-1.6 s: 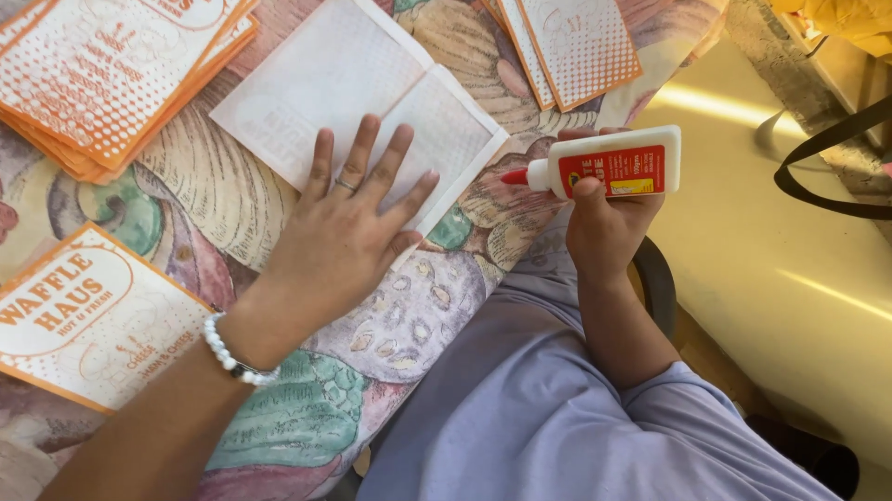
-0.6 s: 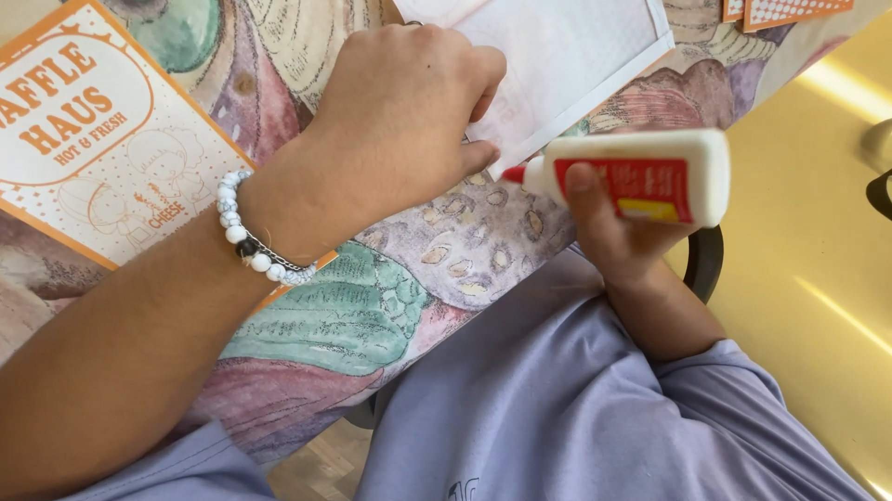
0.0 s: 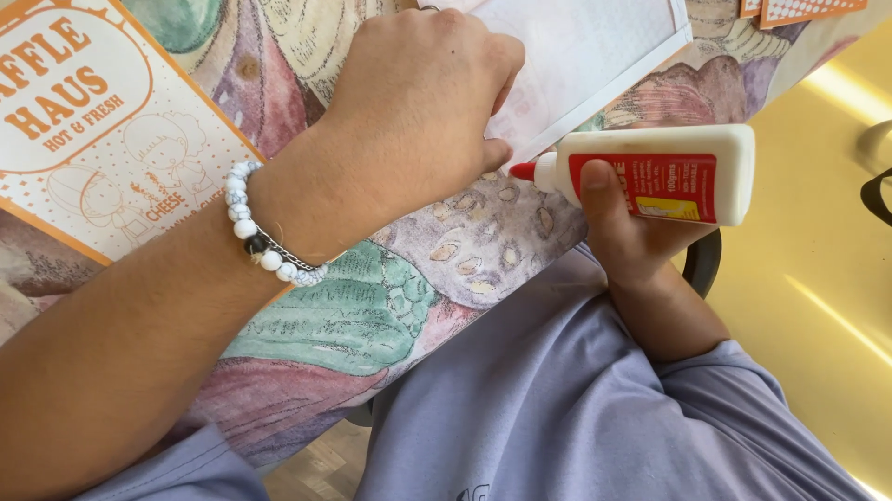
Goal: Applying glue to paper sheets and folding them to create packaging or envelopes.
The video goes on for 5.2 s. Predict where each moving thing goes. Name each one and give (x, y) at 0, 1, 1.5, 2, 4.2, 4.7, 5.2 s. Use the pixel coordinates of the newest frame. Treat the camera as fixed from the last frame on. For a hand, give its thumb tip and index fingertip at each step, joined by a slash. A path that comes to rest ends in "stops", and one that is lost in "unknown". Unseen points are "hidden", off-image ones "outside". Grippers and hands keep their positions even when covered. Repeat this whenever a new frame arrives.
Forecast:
white glue bottle with red nozzle: (644, 174) (764, 86) (794, 76) hidden outside stops
orange and white Waffle Haus paper wrapper: (564, 63) (578, 82) (566, 88) (567, 83) (565, 8) (569, 10) (603, 34)
left hand: (507, 151)/(477, 111) (511, 155)/(475, 116) (505, 153)/(481, 109) (502, 153)/(476, 112) (458, 49)/outside (461, 33)/outside (495, 8)/outside
right hand: (606, 154)/(673, 130) (754, 55)/(795, 65) (785, 46)/(785, 68) unknown

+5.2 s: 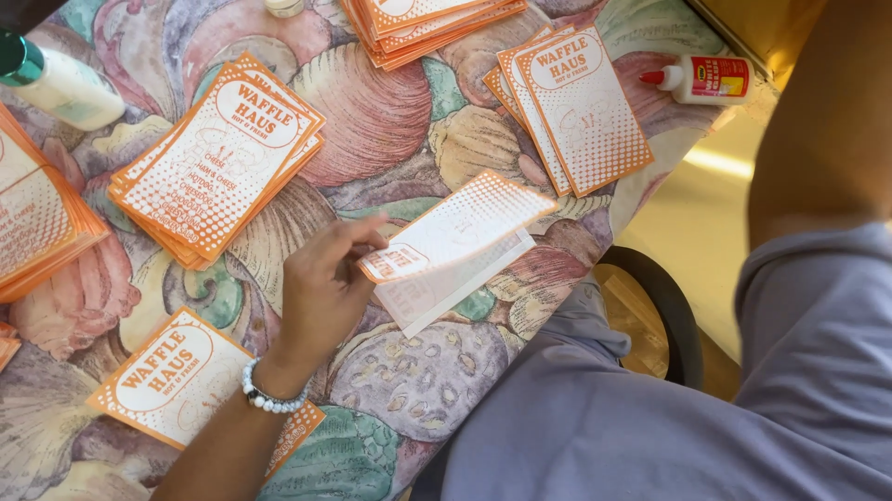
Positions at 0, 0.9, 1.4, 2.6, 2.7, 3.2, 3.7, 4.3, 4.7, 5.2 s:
orange and white Waffle Haus paper wrapper: (453, 248) (447, 205) (472, 218) (449, 322) (453, 325) (460, 324) (455, 334) (450, 301) (463, 329) (484, 314)
left hand: (387, 252)/(386, 220) (376, 253)/(356, 260) (412, 300)/(411, 316) (403, 317)/(399, 306) (406, 316)/(401, 306) (409, 313)/(405, 305) (409, 316)/(409, 306) (365, 298)/(365, 286) (417, 323)/(406, 280) (410, 297)/(403, 282)
right hand: outside (490, 241)/(482, 164) (510, 239)/(538, 148) (497, 296)/(516, 247) (499, 296)/(522, 250) (512, 287)/(537, 245) (486, 313)/(507, 251) (515, 353)/(536, 230) (536, 322)/(566, 231) (559, 291)/(643, 203)

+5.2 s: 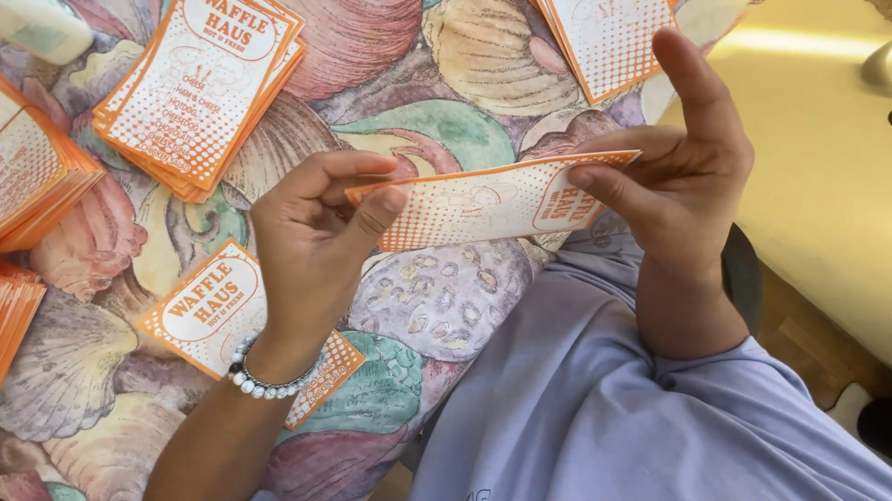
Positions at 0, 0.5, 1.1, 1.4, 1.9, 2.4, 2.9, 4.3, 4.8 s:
orange and white Waffle Haus paper wrapper: (488, 203) (490, 198) (496, 202) (494, 196) (474, 157) (464, 165) (463, 163) outside outside
orange and white Waffle Haus paper wrapper: (240, 330) (240, 330) (240, 330) (240, 330) (240, 330) (240, 330) (240, 330) (268, 342) (254, 344)
left hand: (400, 185)/(393, 173) (394, 180)/(389, 173) (394, 184)/(386, 177) (394, 181)/(386, 180) (455, 224)/(423, 162) (460, 227)/(422, 162) (454, 227)/(424, 163) (369, 378)/(303, 342) (316, 401)/(312, 388)
right hand: (575, 173)/(673, 43) (593, 148)/(683, 33) (594, 152)/(671, 35) (587, 132)/(640, 36) (493, 91)/(481, 73) (471, 132)/(465, 97) (462, 154)/(441, 107) unknown

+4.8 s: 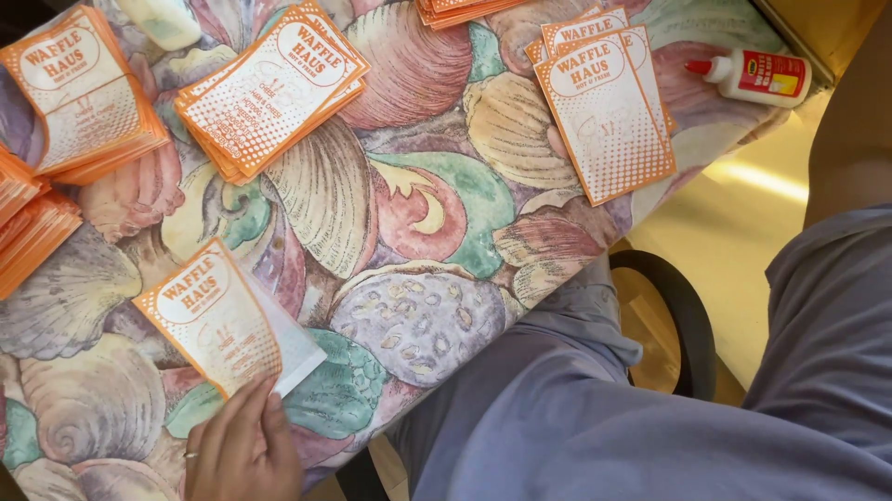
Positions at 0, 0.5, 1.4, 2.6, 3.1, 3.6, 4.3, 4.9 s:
white glue bottle with red nozzle: (760, 77) (760, 77) (760, 77) (760, 77) (783, 109) (808, 142) (662, 284) (518, 268)
orange and white Waffle Haus paper wrapper: (230, 327) (277, 342) (455, 126) (480, 146) (491, 148) (480, 166) (456, 192) (459, 214)
left hand: (267, 392)/(268, 380) (294, 399)/(299, 388) (344, 281)/(302, 188) (422, 216)/(441, 165) (440, 167)/(450, 109) (432, 197)/(436, 139) (442, 290)/(469, 234) (444, 291)/(462, 231)

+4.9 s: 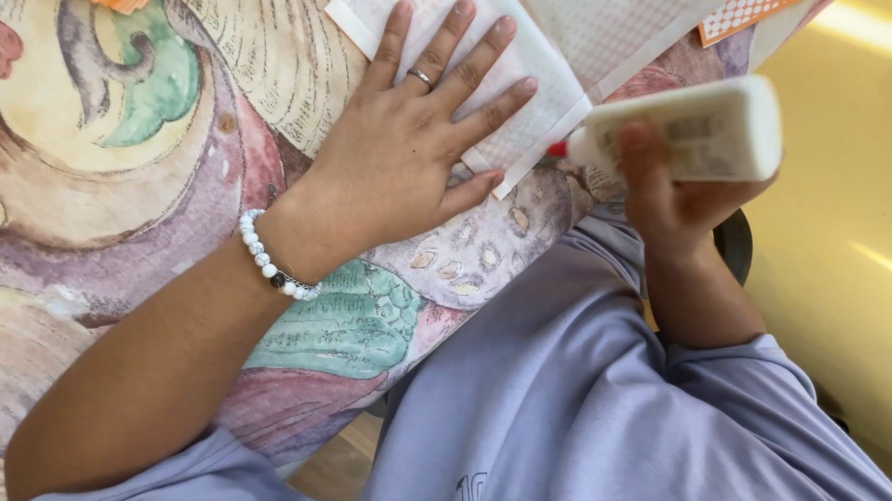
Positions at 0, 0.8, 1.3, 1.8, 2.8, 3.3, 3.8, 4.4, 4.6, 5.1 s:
white glue bottle with red nozzle: (676, 132) (618, 186) (649, 172) (670, 154) (699, 119) (703, 105) (749, 111) (784, 97) (789, 96) (597, 150)
orange and white Waffle Haus paper wrapper: (537, 49) (543, 93) (541, 96) (547, 98) (554, 111) (557, 107) (518, 107) (487, 82) (485, 67) (471, 96)
left hand: (511, 178)/(539, 80) (511, 182)/(528, 83) (514, 183)/(528, 85) (515, 182)/(531, 85) (518, 181)/(536, 79) (519, 180)/(540, 76) (493, 155)/(510, 76) (525, 128)/(519, 29) (556, 75)/(553, 3) (473, 184)/(445, 157)
right hand: (626, 128)/(759, 131) (618, 170)/(729, 174) (651, 150)/(763, 157) (679, 136)/(786, 147) (728, 103)/(793, 108) (744, 89)/(792, 86) (791, 114)/(796, 140) (843, 80)/(802, 113) (765, 106)/(839, 83) (567, 151)/(629, 128)

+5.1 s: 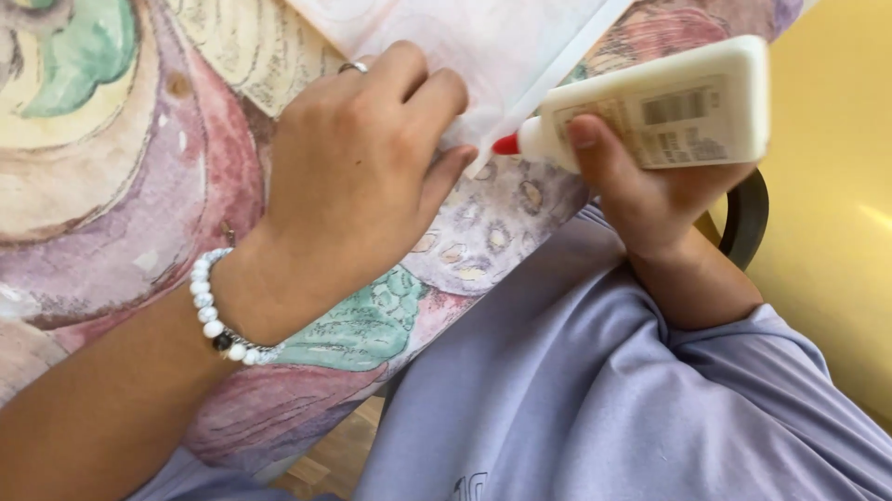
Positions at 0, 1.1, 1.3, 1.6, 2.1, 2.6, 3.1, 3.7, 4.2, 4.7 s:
white glue bottle with red nozzle: (648, 111) (733, 92) (712, 132) (730, 86) (728, 110) (772, 36) outside outside hidden hidden
orange and white Waffle Haus paper wrapper: (474, 42) (492, 59) (492, 60) (488, 47) (471, 37) (459, 29) (446, 6) outside outside outside
left hand: (476, 152)/(443, 121) (472, 155)/(436, 121) (469, 153)/(433, 121) (469, 153)/(433, 121) (469, 153)/(437, 129) (469, 151)/(440, 129) (471, 152)/(451, 119) (470, 155)/(449, 120) outside outside
right hand: (587, 111)/(666, 82) (709, 73)/(833, 72) (674, 112)/(828, 108) (701, 58)/(785, 50) (689, 95)/(839, 78) (764, 7)/(859, 5) outside outside unknown

